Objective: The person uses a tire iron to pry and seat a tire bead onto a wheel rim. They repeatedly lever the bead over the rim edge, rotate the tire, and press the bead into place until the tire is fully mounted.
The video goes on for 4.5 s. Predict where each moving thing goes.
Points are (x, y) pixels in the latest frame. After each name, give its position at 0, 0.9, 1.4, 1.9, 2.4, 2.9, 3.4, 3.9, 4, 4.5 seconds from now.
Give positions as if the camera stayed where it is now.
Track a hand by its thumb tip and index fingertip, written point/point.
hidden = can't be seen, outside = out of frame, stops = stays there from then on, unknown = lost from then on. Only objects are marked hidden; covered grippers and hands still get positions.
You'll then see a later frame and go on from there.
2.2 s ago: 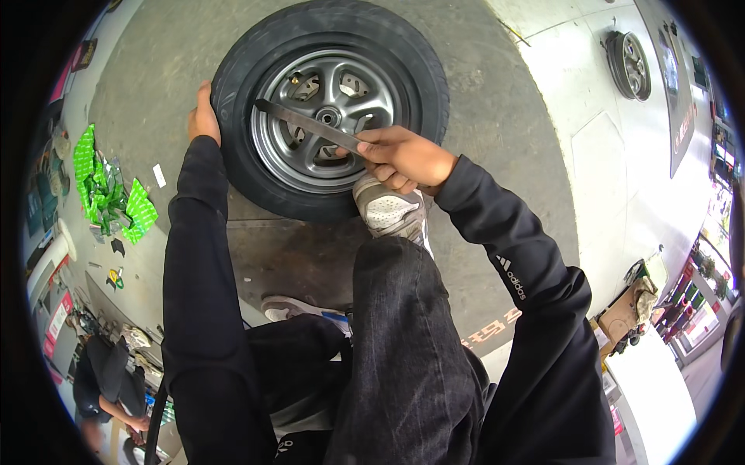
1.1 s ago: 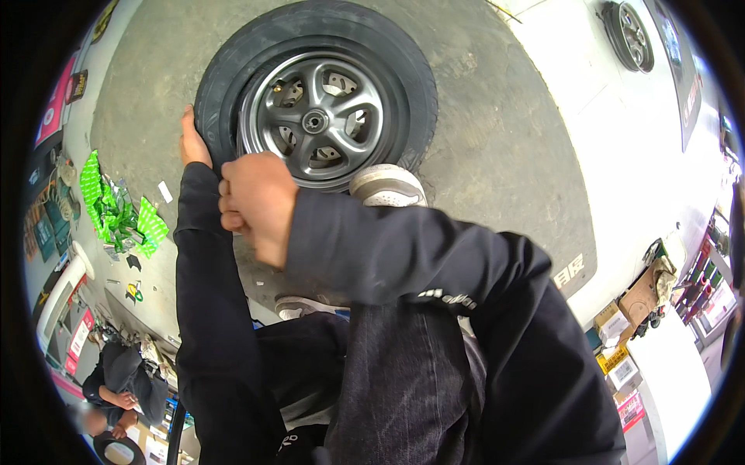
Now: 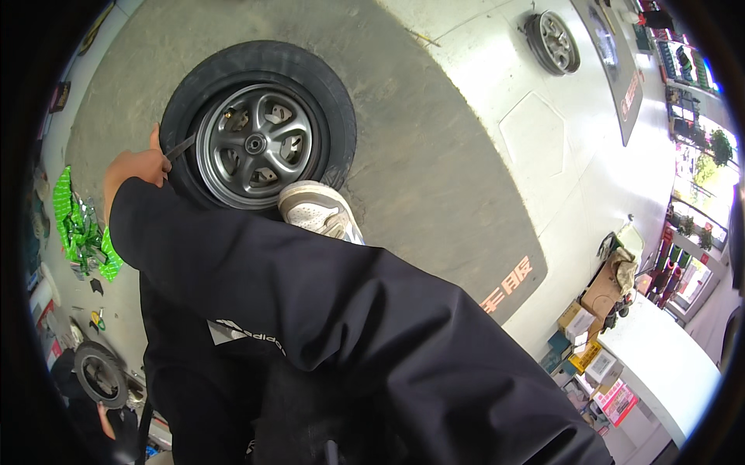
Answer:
flat steel tire iron: (175, 152) (176, 121) (177, 109) (187, 103) (198, 97) (203, 154) (238, 160) (211, 189) (243, 157) (258, 160)
black tire on silver rim: (256, 137) (241, 162) (250, 152) (247, 149) (260, 140) (261, 130) (272, 126) (261, 137) (262, 135) (266, 139)
left hand: (150, 152)/(140, 163) (176, 117)/(186, 128) (197, 130)/(175, 116) (201, 131)/(175, 114) (181, 120)/(180, 117) (180, 120)/(174, 128) (187, 110)/(179, 126) (177, 127)/(172, 143) stops
right hand: (180, 171)/(174, 177) (152, 132)/(158, 118) (176, 62)/(165, 73) (170, 113)/(176, 86) (200, 89)/(201, 68) (211, 173)/(215, 157) (242, 193)/(247, 195) (212, 224)/(216, 218) (245, 179)/(246, 183) (267, 164)/(270, 192)

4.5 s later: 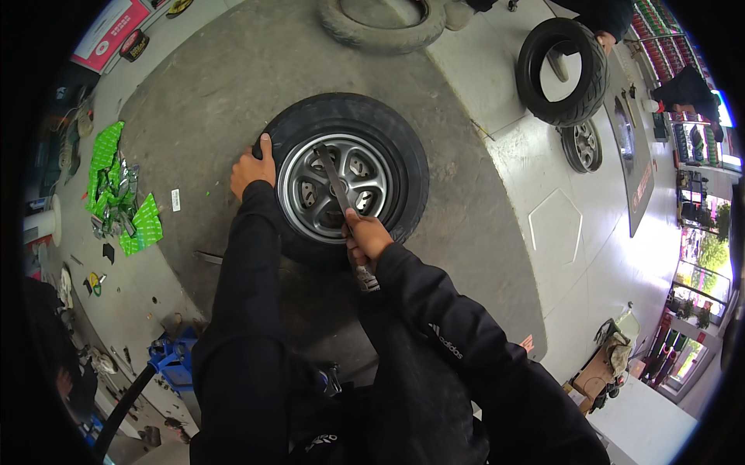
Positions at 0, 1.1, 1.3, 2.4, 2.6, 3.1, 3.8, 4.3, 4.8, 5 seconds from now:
flat steel tire iron: (342, 200) (357, 175) (352, 175) (334, 180) (327, 180) (335, 157) hidden hidden (360, 137) (371, 139)
black tire on silver rim: (342, 184) (344, 180) (343, 181) (347, 179) (338, 183) (339, 177) (335, 183) (301, 196) (343, 180) (343, 173)
left hand: (266, 136)/(249, 149) (270, 136)/(251, 148) (271, 136)/(251, 148) (275, 137)/(258, 150) (266, 142)/(250, 157) (272, 139)/(256, 153) (286, 136)/(255, 145) (274, 164)/(242, 144) (294, 164)/(263, 142) (297, 152)/(269, 130)
right hand: (349, 206)/(346, 232) (371, 187)/(376, 210) (368, 186)/(373, 206) (326, 204)/(331, 204) (329, 180)/(324, 204) (327, 135)/(331, 120) (325, 96)/(323, 86) (319, 135)/(315, 130) (366, 116)/(353, 118) (385, 109)/(361, 112)

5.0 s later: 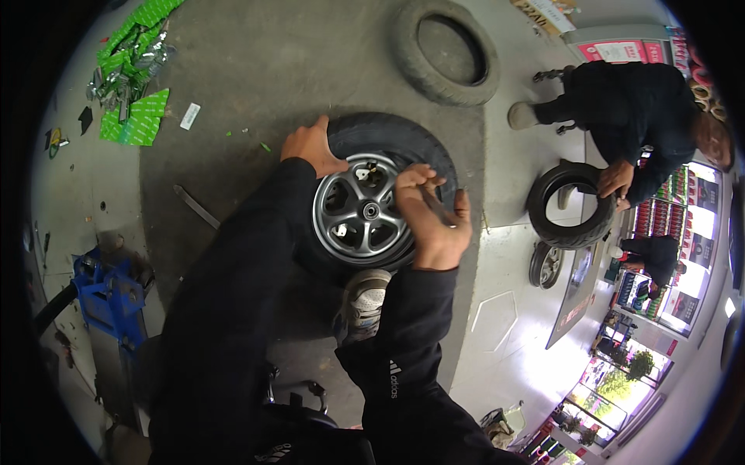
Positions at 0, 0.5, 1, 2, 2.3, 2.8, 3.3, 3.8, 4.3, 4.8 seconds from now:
flat steel tire iron: (435, 205) (437, 151) (398, 144) (415, 144) (398, 145) (328, 157) hidden hidden hidden (419, 266)
black tire on silver rim: (370, 205) (369, 204) (371, 207) (375, 204) (368, 204) (346, 211) (334, 233) (327, 261) (318, 263) (319, 256)
left hand: (340, 160)/(323, 119) (342, 165)/(322, 133) (359, 151)/(325, 123) (371, 144)/(342, 115) (357, 145)/(327, 118) (304, 170)/(259, 149) (287, 266)/(262, 266) (264, 276)/(243, 270) (258, 272)/(232, 268) (295, 297)/(250, 305)
right hand: (460, 188)/(444, 179) (451, 144)/(445, 146) (435, 112)/(427, 111) (425, 139)/(427, 135) (406, 137)/(409, 135) (348, 138)/(355, 132) (283, 239)/(290, 238) (255, 287)/(245, 272) (332, 322)/(340, 308) (402, 284)/(415, 282)

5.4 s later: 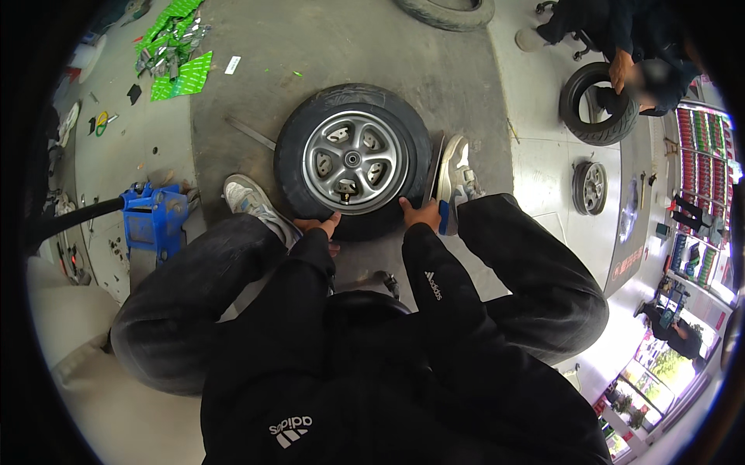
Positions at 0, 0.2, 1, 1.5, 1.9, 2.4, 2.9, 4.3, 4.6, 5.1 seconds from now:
flat steel tire iron: (435, 174) (435, 180) (556, 40) (428, 165) (395, 163) (374, 159) (391, 141) (402, 125) (395, 144) (409, 133)
black tire on silver rim: (353, 160) (353, 165) (366, 149) (355, 161) stops
left hand: (338, 216)/(293, 225) (336, 222)/(291, 230) (347, 198)/(308, 205) (317, 142)/(284, 141) (331, 117)/(312, 91) (338, 113)/(320, 90) (332, 114)/(312, 91) (341, 111)/(320, 84) stops
right hand: (399, 201)/(427, 204) (398, 203)/(424, 202) (557, 60)/(560, 85) (436, 171)/(446, 192) (403, 180)/(400, 199) (365, 182)/(350, 197) (384, 164)/(397, 147) (403, 139)/(408, 141) (391, 173)/(406, 148) (415, 154)/(419, 151)

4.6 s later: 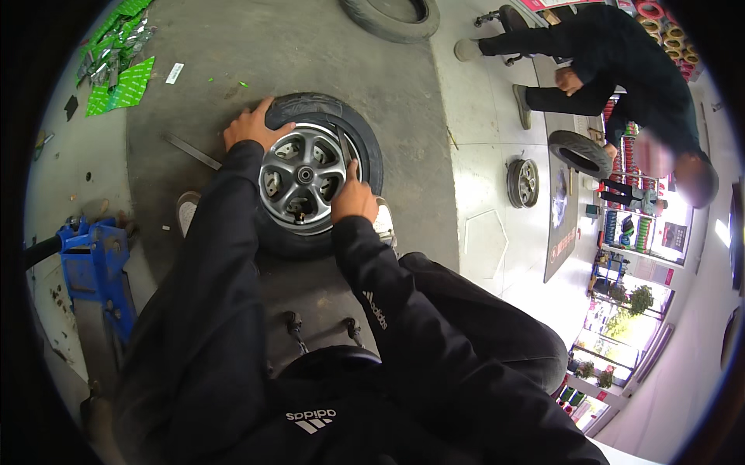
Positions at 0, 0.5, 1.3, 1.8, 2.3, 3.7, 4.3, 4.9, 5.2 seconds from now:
flat steel tire iron: (347, 158) (360, 146) (362, 104) (357, 107) (362, 132) (369, 152) (365, 129) (351, 134) (355, 147)
left hand: (290, 125)/(267, 96) (292, 128)/(269, 98) (289, 124)/(270, 101) (286, 130)/(267, 106) (289, 126)/(270, 104) (286, 127)/(268, 104) (286, 128)/(268, 107) (333, 101)/(318, 107) (334, 104)/(319, 109)
right hand: (344, 189)/(357, 161) (367, 168)/(370, 164) (377, 98)/(390, 85) (376, 97)/(382, 87) (384, 139)/(388, 145) (387, 162)/(398, 161) (391, 140)/(390, 142) (360, 154)/(360, 158) (356, 169)/(358, 169)

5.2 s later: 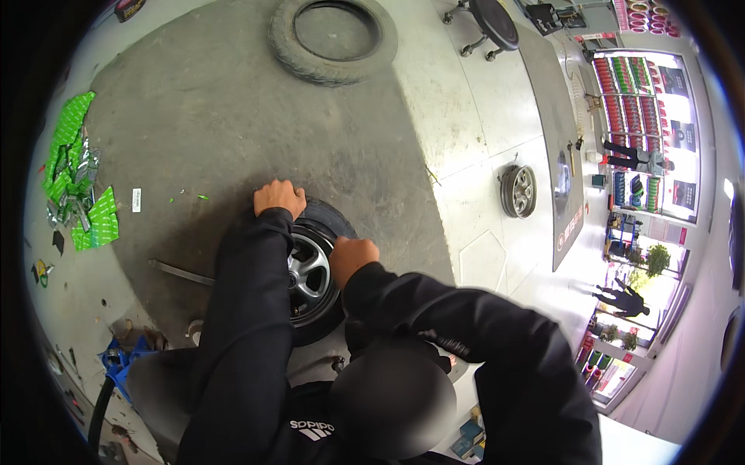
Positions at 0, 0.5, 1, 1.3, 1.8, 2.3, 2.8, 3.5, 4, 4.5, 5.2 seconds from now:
flat steel tire iron: (327, 235) (322, 227) (311, 238) (367, 234) (299, 269) (288, 280) (266, 264) hidden hidden (305, 254) (280, 216)
black tire on silver rim: (302, 273) (306, 265) (300, 266) (286, 270) (285, 273) (285, 274) (292, 263) (302, 255) (329, 241) (291, 272) (287, 275)
left hand: (297, 188)/(285, 194) (305, 197)/(287, 191) (305, 188)/(288, 191) (295, 181)/(275, 185) (230, 229)/(214, 231) (231, 231)/(213, 232) (241, 231)/(220, 231) (236, 230)/(215, 224) (236, 224)/(209, 223) (252, 226)/(227, 221) (254, 226)/(225, 221)
right hand: (332, 260)/(336, 256) (331, 225)/(336, 227) (320, 250)/(323, 246) (377, 261)/(378, 255) (313, 278)/(318, 301) (298, 289)/(284, 292) (259, 255)/(253, 252) (253, 193)/(244, 193) (280, 188)/(282, 190) (316, 286)/(311, 269) (295, 228)/(300, 219)

